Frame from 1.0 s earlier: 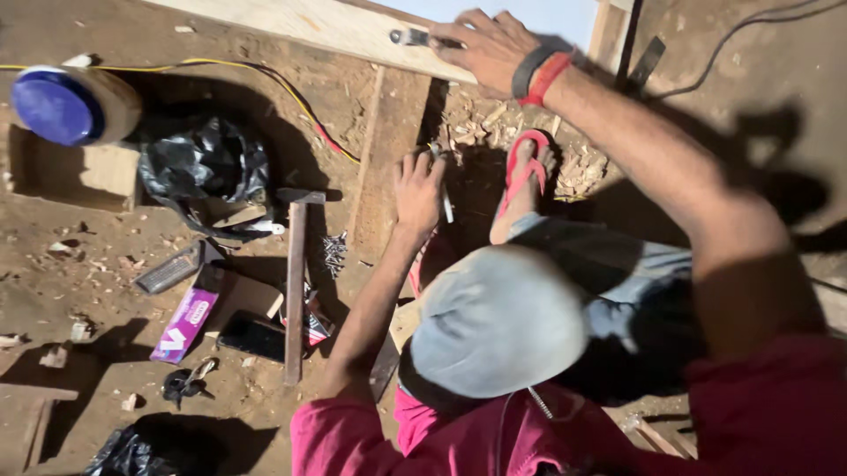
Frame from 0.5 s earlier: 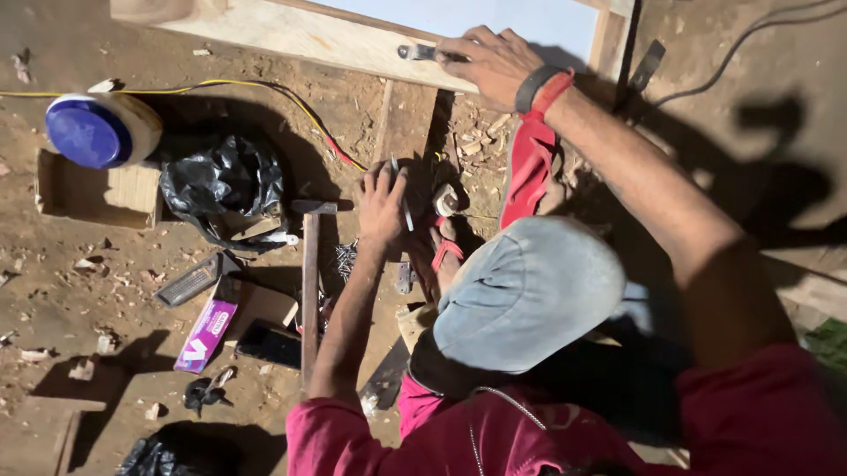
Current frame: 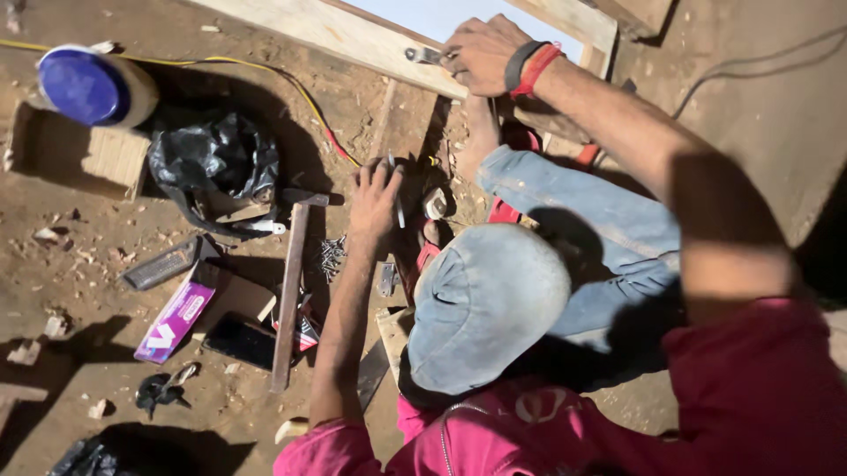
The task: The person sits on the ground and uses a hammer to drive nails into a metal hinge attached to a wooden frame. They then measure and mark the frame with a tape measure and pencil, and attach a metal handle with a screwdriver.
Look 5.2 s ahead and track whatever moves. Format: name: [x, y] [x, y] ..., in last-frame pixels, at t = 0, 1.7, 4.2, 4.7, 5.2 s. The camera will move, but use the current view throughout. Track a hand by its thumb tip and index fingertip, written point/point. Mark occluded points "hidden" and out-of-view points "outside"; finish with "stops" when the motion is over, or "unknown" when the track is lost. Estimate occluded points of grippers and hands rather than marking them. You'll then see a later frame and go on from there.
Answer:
hammer with wooden handle: [291, 278] [288, 282] [322, 243] [402, 84] [386, 84]
thin grey pencil: [396, 192] [359, 146] stops
left hand: [396, 187]/[405, 156] [327, 267]/[321, 265] [328, 267]/[305, 247] [371, 160]/[380, 103] [369, 154]/[368, 102]
right hand: [450, 81]/[445, 71] [453, 41]/[464, 32] unknown

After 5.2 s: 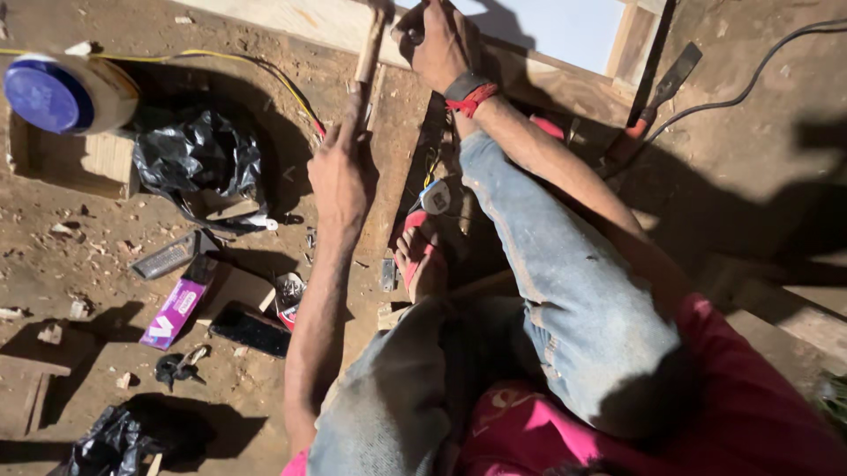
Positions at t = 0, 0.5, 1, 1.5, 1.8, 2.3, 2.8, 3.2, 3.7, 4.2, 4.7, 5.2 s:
hammer with wooden handle: [365, 73] [355, 64] [362, 63] [297, 58] [375, 72] [359, 77] [368, 62] [361, 89] [359, 94] [305, 216] [303, 248] [307, 262]
left hand: [363, 146]/[356, 91] [365, 182]/[335, 112] [372, 171]/[335, 127] [353, 174]/[340, 161] [369, 167]/[351, 144] [356, 177]/[338, 147] [340, 173]/[334, 122] [351, 168]/[339, 148] [355, 157]/[335, 143] [326, 275]/[296, 262] [332, 251]/[318, 222] [444, 199]/[456, 174]
right hand: [379, 12]/outside [415, 37]/[422, 19] [405, 40]/[416, 23] [406, 40]/[418, 27] [399, 31]/[411, 15] [429, 15]/[428, 26] [405, 38]/[417, 24] [404, 27]/[422, 15] [402, 34]/[419, 29] [417, 46]/[415, 16] [458, 77]/[455, 18] [470, 50]/outside

